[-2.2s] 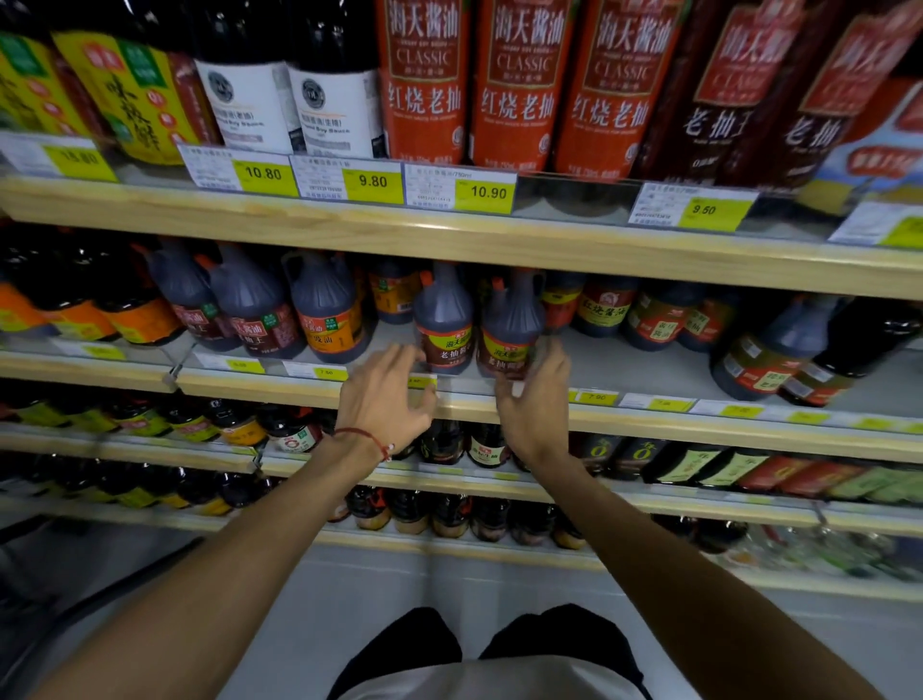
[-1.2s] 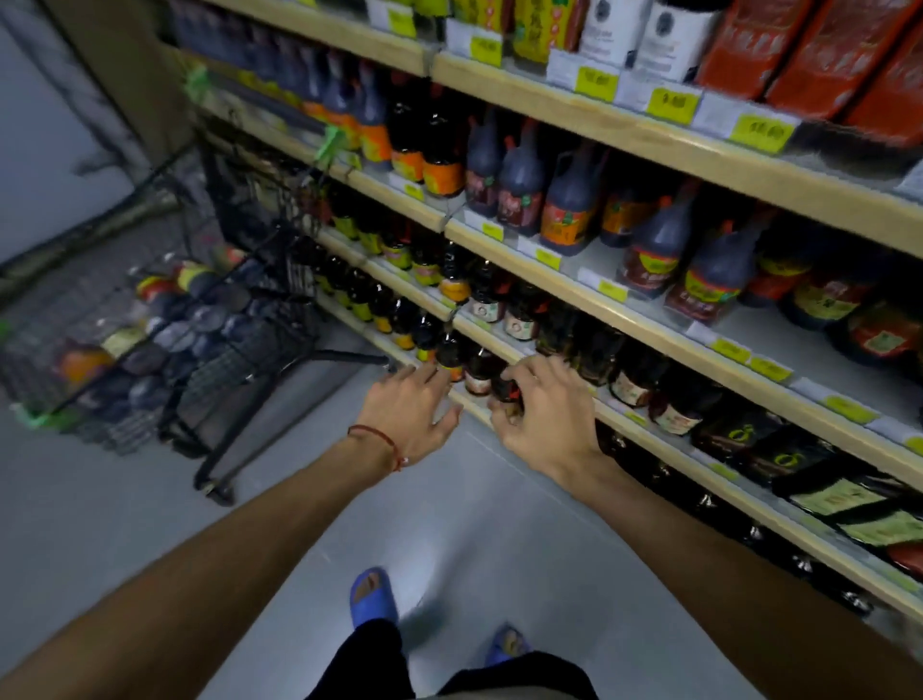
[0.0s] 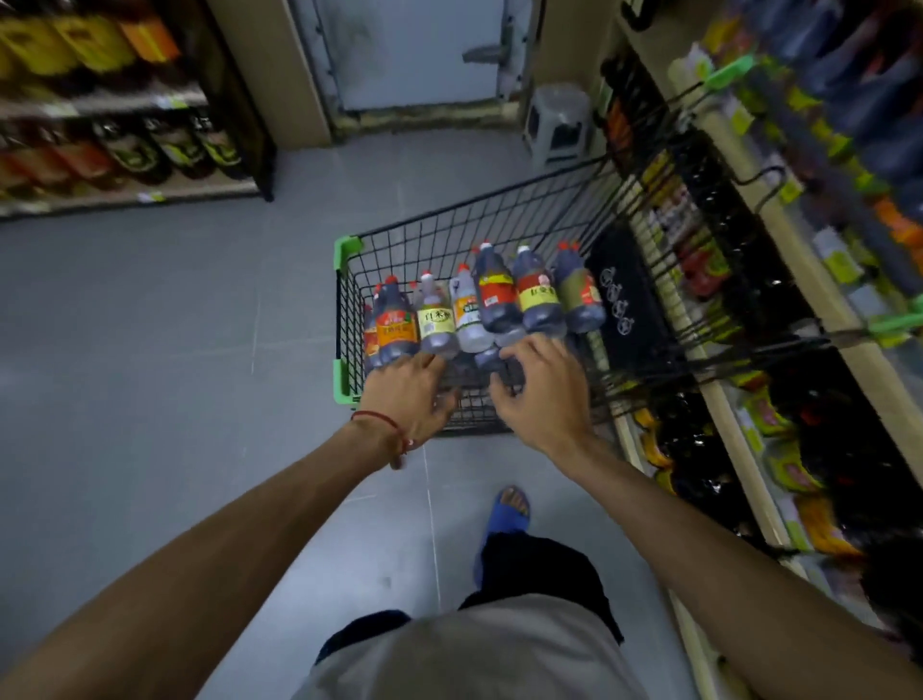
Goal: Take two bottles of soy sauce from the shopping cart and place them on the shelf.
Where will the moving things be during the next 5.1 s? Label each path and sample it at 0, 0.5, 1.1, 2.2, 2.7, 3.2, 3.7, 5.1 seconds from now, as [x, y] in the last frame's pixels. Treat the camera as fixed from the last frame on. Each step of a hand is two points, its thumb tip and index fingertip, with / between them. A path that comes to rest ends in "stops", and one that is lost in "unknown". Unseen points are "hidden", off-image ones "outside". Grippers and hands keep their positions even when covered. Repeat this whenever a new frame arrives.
soy sauce bottle with orange label: [395, 323] [395, 323] [397, 317] [433, 301] [430, 299] [427, 297] [430, 292] [799, 694]
soy sauce bottle with red and yellow label: [496, 289] [496, 289] [496, 289] [493, 284] [487, 284] [482, 286] [489, 289] outside
left hand: [455, 388]/[444, 363] [432, 318]/[420, 313] [431, 325]/[375, 326] [457, 308]/[410, 309] [453, 307]/[410, 309] [453, 307]/[413, 311] [457, 298]/[417, 307] outside/[783, 619]
right hand: [500, 377]/[511, 362] [474, 298]/[480, 293] [478, 308]/[493, 289] [481, 299]/[507, 291] [470, 302]/[502, 282] [464, 304]/[497, 288] [470, 313]/[484, 301] outside

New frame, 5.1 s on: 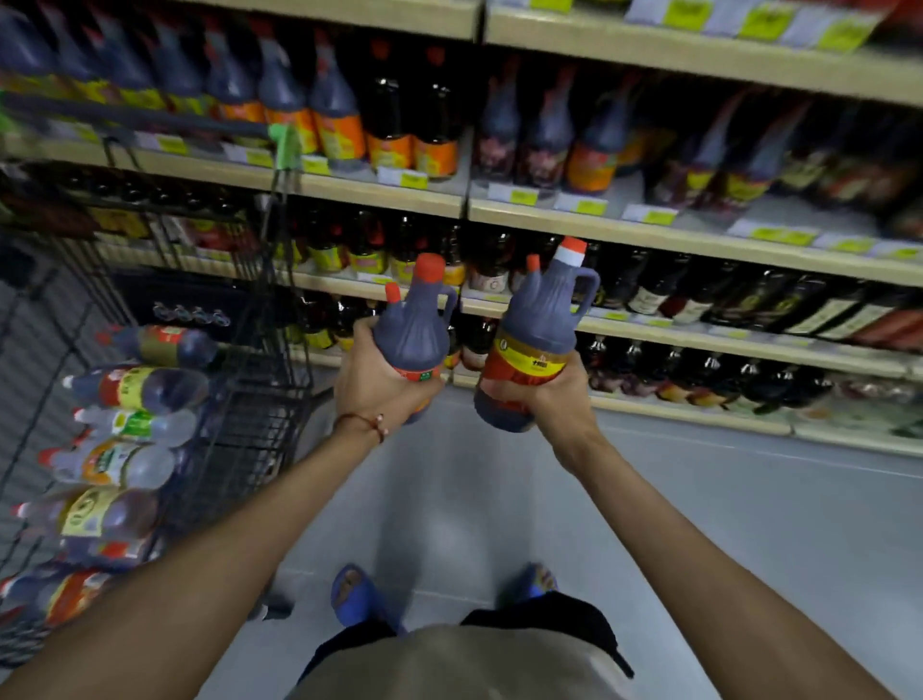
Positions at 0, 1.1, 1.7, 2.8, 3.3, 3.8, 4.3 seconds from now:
soy sauce bottle with orange label: [412, 341] [663, 214] [667, 149] [654, 152] [643, 153] stops
soy sauce bottle with red and yellow label: [531, 343] [772, 216] [757, 178] [748, 182] [750, 190] [784, 188] [854, 197]
left hand: [443, 374]/[394, 326] [676, 248]/[657, 218] [687, 179]/[651, 143] [671, 184]/[634, 140] [642, 178]/[622, 144] [722, 212]/[733, 184] [817, 245]/[809, 214]
right hand: [487, 390]/[524, 347] [725, 251]/[746, 234] [704, 221]/[749, 191] [699, 221]/[743, 188] [702, 228]/[747, 195] [730, 229]/[780, 198] [810, 264]/[841, 207]

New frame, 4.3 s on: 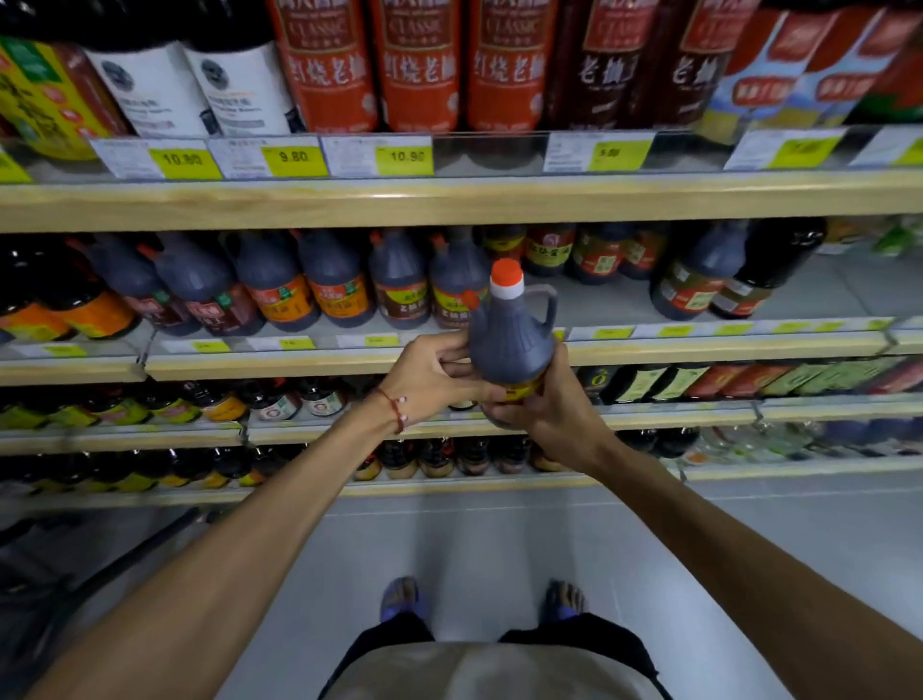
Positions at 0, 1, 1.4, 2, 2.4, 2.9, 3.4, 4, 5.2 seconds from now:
soy sauce bottle with red and yellow label: [511, 338] [553, 294] [530, 273] [520, 262] [522, 269] [522, 269] [522, 269] hidden hidden
left hand: [493, 395]/[490, 349] [543, 320]/[518, 278] [519, 302]/[489, 257] [508, 290]/[490, 267] [510, 321]/[508, 287] [526, 385]/[495, 376] [427, 553]/[389, 567] outside outside
right hand: [501, 413]/[516, 341] [556, 323]/[572, 268] [523, 309]/[540, 261] [512, 302]/[528, 262] [545, 327]/[535, 295] [565, 376]/[564, 352] [451, 506]/[443, 481] outside outside

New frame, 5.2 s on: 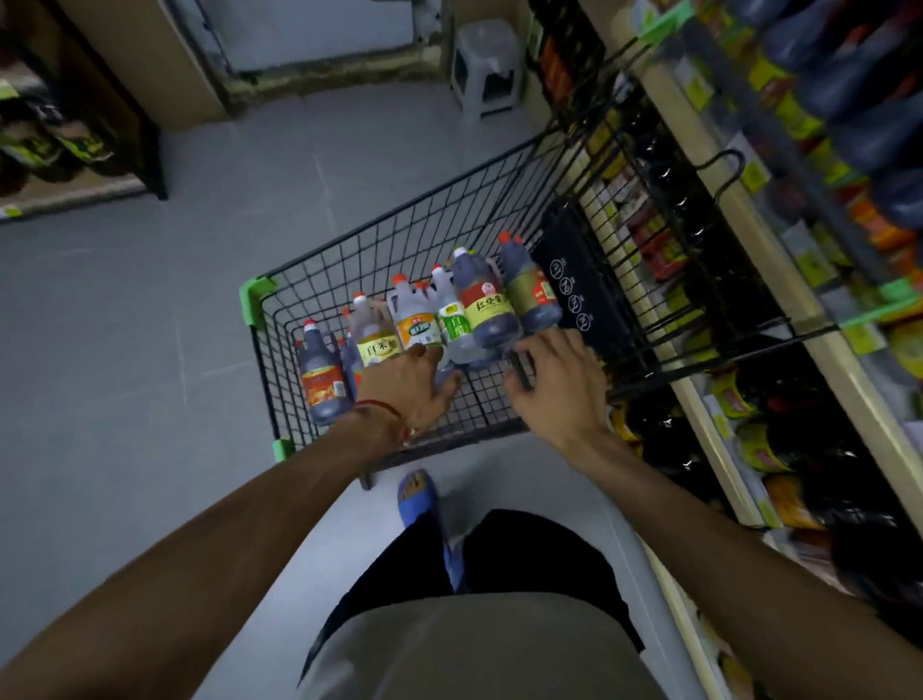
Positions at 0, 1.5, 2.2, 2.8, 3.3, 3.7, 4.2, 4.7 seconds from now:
soy sauce bottle with gold cap: [485, 300] [471, 292] [458, 309] [457, 310] [508, 297] [655, 384] outside outside
soy sauce bottle with olive and red label: [529, 286] [521, 286] [523, 294] [529, 296] [607, 316] [755, 469] outside outside
left hand: [457, 371]/[435, 359] [500, 291]/[449, 277] [481, 316]/[436, 294] [485, 318]/[441, 311] [524, 328]/[496, 295] [661, 451]/[642, 369] outside outside
right hand: [517, 374]/[524, 358] [505, 299]/[549, 285] [502, 312]/[546, 299] [501, 314]/[538, 309] [555, 347]/[610, 342] [670, 481]/[750, 506] outside outside

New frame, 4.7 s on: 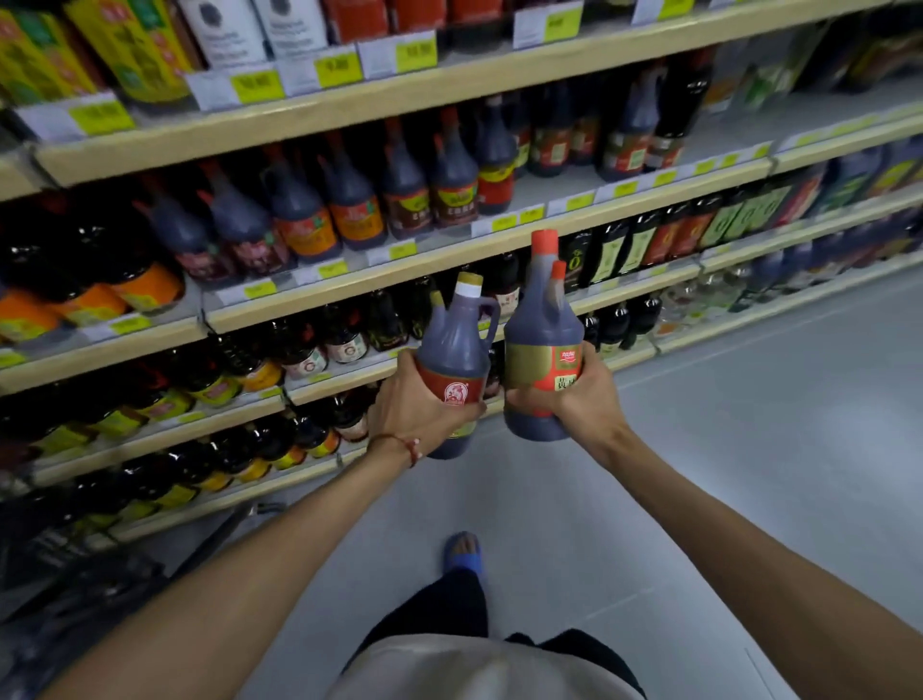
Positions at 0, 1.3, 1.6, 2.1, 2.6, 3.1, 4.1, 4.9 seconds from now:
soy sauce bottle with gold cap: [453, 368] [567, 176] [555, 151] [552, 146] [540, 148] stops
soy sauce bottle with olive and red label: [542, 343] [683, 113] [668, 120] [656, 131] [653, 131] [660, 126] [686, 113] [639, 123]
left hand: [496, 399]/[428, 359] [601, 193]/[547, 176] [596, 164]/[542, 153] [580, 163]/[540, 135] [573, 169]/[530, 154] [577, 163]/[524, 143] [653, 170]/[641, 151] [615, 163]/[587, 124]
right hand: [509, 399]/[553, 355] [626, 196]/[644, 151] [618, 188]/[638, 142] [609, 186]/[636, 143] [607, 187]/[633, 141] [612, 186]/[632, 140] [630, 186]/[643, 136] [611, 163]/[621, 120]

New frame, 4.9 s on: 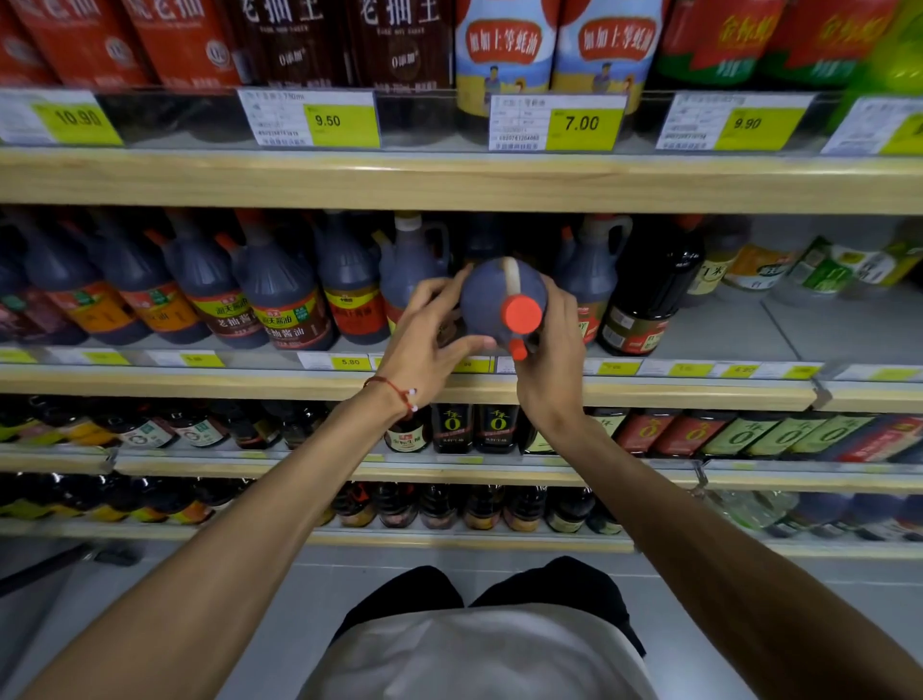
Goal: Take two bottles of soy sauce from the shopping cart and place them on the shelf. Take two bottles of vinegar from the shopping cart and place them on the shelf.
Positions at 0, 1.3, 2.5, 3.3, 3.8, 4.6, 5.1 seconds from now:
soy sauce bottle with olive and red label: [505, 303] [502, 270] [421, 378] hidden hidden hidden hidden
left hand: [494, 341]/[471, 270] [465, 333]/[468, 296] outside outside outside outside outside
right hand: [507, 332]/[536, 276] [523, 335]/[524, 305] outside outside outside outside outside

